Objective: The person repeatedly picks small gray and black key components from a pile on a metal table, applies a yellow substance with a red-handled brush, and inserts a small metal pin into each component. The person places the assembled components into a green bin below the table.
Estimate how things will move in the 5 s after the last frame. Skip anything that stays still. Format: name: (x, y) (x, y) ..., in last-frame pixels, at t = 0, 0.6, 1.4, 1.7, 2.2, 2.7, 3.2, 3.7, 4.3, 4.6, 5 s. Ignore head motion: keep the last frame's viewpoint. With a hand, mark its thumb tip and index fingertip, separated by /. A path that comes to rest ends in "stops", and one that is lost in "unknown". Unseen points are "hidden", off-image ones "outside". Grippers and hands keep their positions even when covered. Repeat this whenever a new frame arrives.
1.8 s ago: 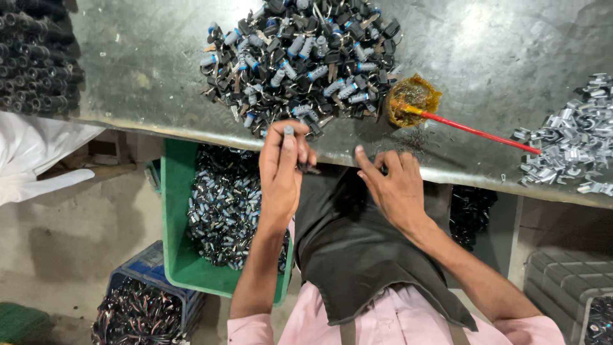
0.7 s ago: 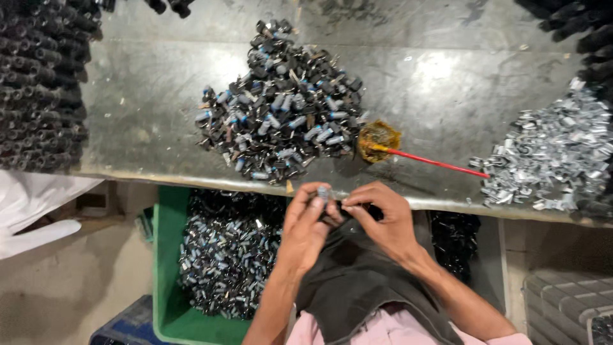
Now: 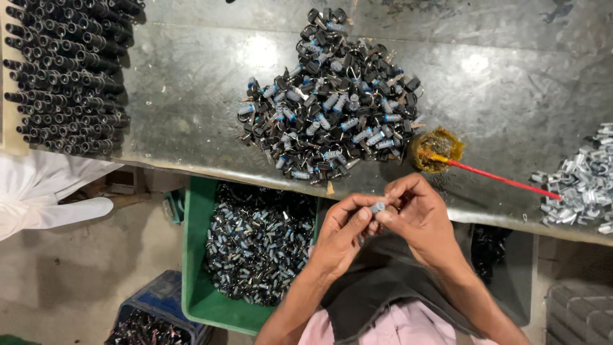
red-handled brush: (496, 178) (530, 191) (497, 160) (497, 160) (497, 160) (497, 160) (497, 160) (525, 182) (490, 150) stops
gray lock cylinder with black key: (377, 208) (396, 173) hidden hidden hidden hidden hidden hidden hidden hidden hidden
gray lock cylinder with black key: (331, 155) (331, 155) (331, 155) (351, 178) (383, 214) (393, 216) (394, 208) (404, 172) hidden hidden hidden
gray lock cylinder with black key: hidden hidden hidden hidden (332, 159) (332, 159) (332, 159) (332, 159) (332, 159) (341, 159) (352, 221)
left hand: (367, 210)/(380, 201) (384, 180)/(390, 174) (315, 221)/(309, 215) (334, 147)/(328, 139) (375, 218)/(382, 207) (387, 223)/(392, 213) (387, 218)/(390, 206) (390, 180)/(393, 177) (313, 205)/(304, 201) (341, 160)/(335, 153) (323, 204)/(346, 209)
right hand: (384, 219)/(395, 195) (519, 185)/(514, 182) (397, 210)/(395, 191) (384, 206)/(387, 182) (399, 224)/(406, 219) (402, 223)/(407, 218) (491, 186)/(488, 165) (524, 179)/(520, 176) (406, 199)/(405, 181) (380, 208)/(385, 177) (402, 212)/(404, 205)

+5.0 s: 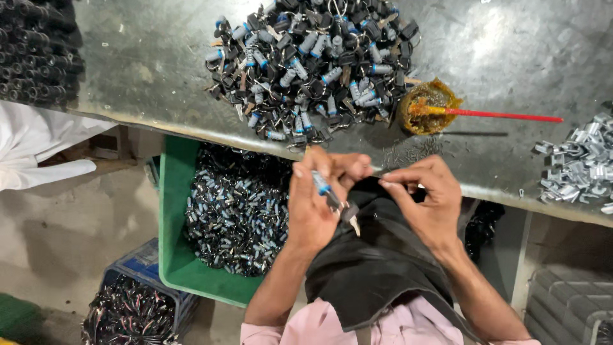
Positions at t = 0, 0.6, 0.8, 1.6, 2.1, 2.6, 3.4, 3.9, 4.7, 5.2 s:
red-handled brush: (490, 115) (490, 115) (490, 115) (531, 139) (524, 130) (504, 130) (504, 130) (504, 130) (519, 141) (479, 146)
gray lock cylinder with black key: (324, 187) (364, 185) (369, 187) (393, 141) (363, 204) hidden hidden hidden hidden hidden
gray lock cylinder with black key: (331, 105) (331, 105) (331, 105) (331, 105) (331, 105) (338, 107) (374, 183) (381, 191) (392, 146) hidden
left hand: (295, 168)/(323, 176) (358, 189)/(366, 179) (362, 195)/(371, 185) (379, 149)/(388, 142) (362, 201)/(355, 188) (337, 114)/(328, 105) (366, 190)/(372, 181) (369, 193)/(381, 186) (375, 151)/(387, 147) (272, 180)/(265, 177)
right hand: (387, 184)/(389, 176) (376, 194)/(382, 188) (380, 196)/(387, 188) (539, 144)/(536, 141) (517, 133)/(500, 136) (376, 170)/(380, 146) (385, 192)/(391, 185) (385, 202)/(401, 185) (516, 140)/(510, 135) (392, 171)/(391, 155)

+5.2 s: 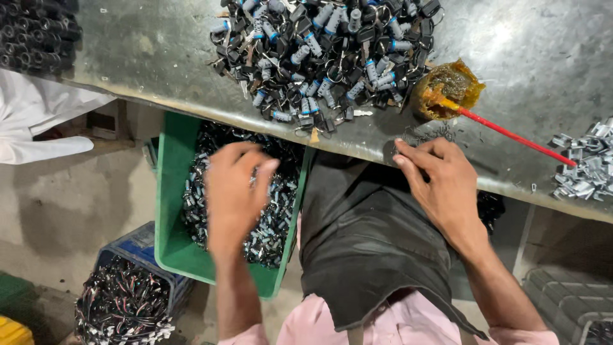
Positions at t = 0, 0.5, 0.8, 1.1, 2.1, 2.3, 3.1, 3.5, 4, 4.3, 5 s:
red-handled brush: (506, 132) (506, 132) (506, 132) (506, 132) (506, 132) (506, 132) (540, 148) (511, 120) stops
gray lock cylinder with black key: (355, 91) (349, 92) (304, 109) (319, 142) (385, 185) (390, 181) (407, 139) hidden hidden hidden hidden
gray lock cylinder with black key: hidden hidden hidden hidden hidden hidden hidden hidden (322, 94) (299, 137) (363, 158)
left hand: (274, 163)/(266, 160) (353, 96)/(343, 87) (309, 114)/(301, 106) (320, 148)/(320, 134) (377, 190)/(388, 179) (377, 190)/(387, 176) (391, 145)/(402, 140) (297, 175)/(289, 168) (317, 108)/(313, 92) (303, 134)/(315, 135) (363, 168)/(372, 151)
right hand: (398, 160)/(398, 143) (381, 172)/(383, 145) (386, 175)/(377, 161) (382, 179)/(384, 160) (395, 195)/(407, 177) (487, 168)/(450, 149) (554, 142)/(538, 144) (426, 181)/(422, 165) (372, 173)/(386, 145) (373, 172)/(381, 147) (405, 163)/(409, 165)

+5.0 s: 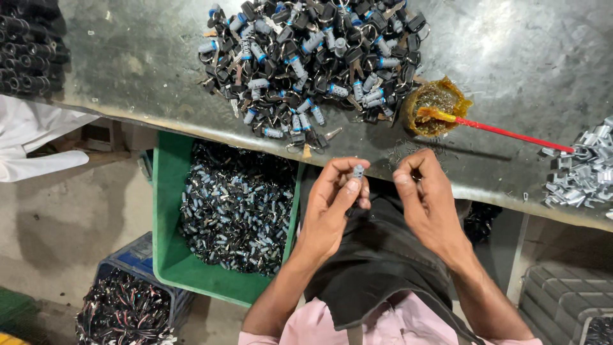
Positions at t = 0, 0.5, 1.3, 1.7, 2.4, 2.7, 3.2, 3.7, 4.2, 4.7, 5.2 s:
red-handled brush: (502, 132) (502, 132) (502, 132) (502, 132) (526, 150) (522, 158) (505, 138) stops
gray lock cylinder with black key: (357, 172) (371, 173) (372, 175) (376, 179) (393, 144) (396, 142) hidden hidden hidden hidden hidden
gray lock cylinder with black key: (338, 91) (338, 91) (338, 91) (338, 91) (338, 91) (338, 91) (338, 91) (298, 125) (367, 176) (375, 181) (393, 190)
left hand: (358, 183)/(366, 165) (366, 181)/(374, 168) (368, 180)/(375, 173) (370, 187)/(377, 176) (380, 150)/(387, 141) (380, 148)/(390, 142) (316, 151)/(318, 137) (310, 129)/(300, 119) (361, 184)/(367, 171) (370, 187)/(378, 175) (379, 199)/(392, 186)
right hand: (400, 174)/(403, 176) (381, 182)/(389, 178) (379, 186)/(385, 179) (387, 185)/(397, 183) (533, 151)/(532, 143) (537, 163)/(532, 158) (452, 159)/(441, 154) (374, 183)/(380, 154) (381, 188)/(388, 181) (386, 191)/(395, 181) (426, 193)/(444, 150)

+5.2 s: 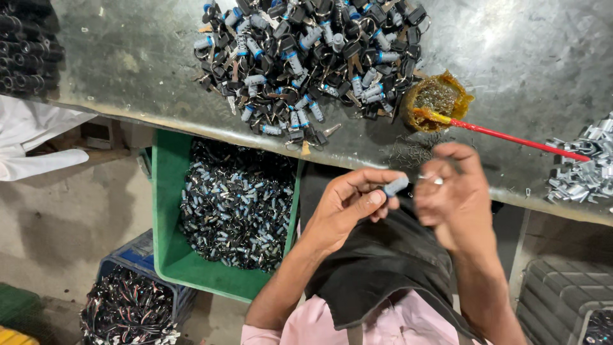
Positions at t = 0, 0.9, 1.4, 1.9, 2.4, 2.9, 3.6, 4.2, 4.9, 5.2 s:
red-handled brush: (509, 137) (509, 137) (509, 137) (509, 137) (509, 137) (509, 137) (509, 137) (536, 143) (506, 128) (506, 128)
gray lock cylinder with black key: (394, 187) (345, 182) hidden hidden hidden hidden hidden hidden hidden hidden
gray lock cylinder with black key: hidden hidden hidden (352, 160) (362, 174) (371, 166) (378, 173) (397, 146) (348, 182) hidden
left hand: (380, 196)/(392, 182) (337, 180)/(360, 165) (375, 100)/(369, 82) (367, 167)/(372, 164) (376, 178)/(375, 178) (370, 174)/(378, 158) (375, 182)/(383, 168) (381, 152)/(389, 144) (343, 180)/(369, 166) (314, 184)/(309, 172)
right hand: (427, 190)/(445, 145) (445, 168)/(442, 158) (376, 180)/(379, 155) (396, 186)/(402, 178) (391, 185)/(393, 177) (390, 175)/(396, 170) (391, 181)/(399, 175) (539, 140)/(536, 136) (445, 164)/(441, 155) (385, 172)/(386, 152)

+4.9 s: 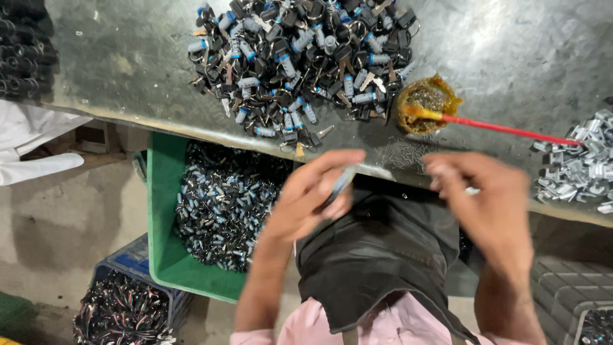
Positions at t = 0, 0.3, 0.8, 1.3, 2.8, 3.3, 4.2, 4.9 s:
red-handled brush: (500, 129) (500, 129) (500, 129) (500, 129) (510, 154) (463, 150) stops
gray lock cylinder with black key: (364, 99) (364, 99) (341, 125) (352, 182) (396, 133) (306, 223) hidden hidden
gray lock cylinder with black key: hidden hidden (366, 87) (366, 87) (366, 87) (366, 87) (306, 105) (368, 175)
left hand: (336, 181)/(362, 167) (309, 185)/(303, 173) (341, 136)/(335, 120) (343, 180)/(357, 174) (378, 141)/(390, 134) (316, 206)/(312, 198) (298, 107)/(318, 99) (361, 184)/(366, 174)
right hand: (437, 165)/(433, 156) (379, 173)/(379, 154) (364, 181)/(361, 161) (371, 188)/(378, 182) (531, 160)/(531, 156) (397, 179)/(397, 153) (355, 170)/(372, 136) (378, 186)/(385, 178)

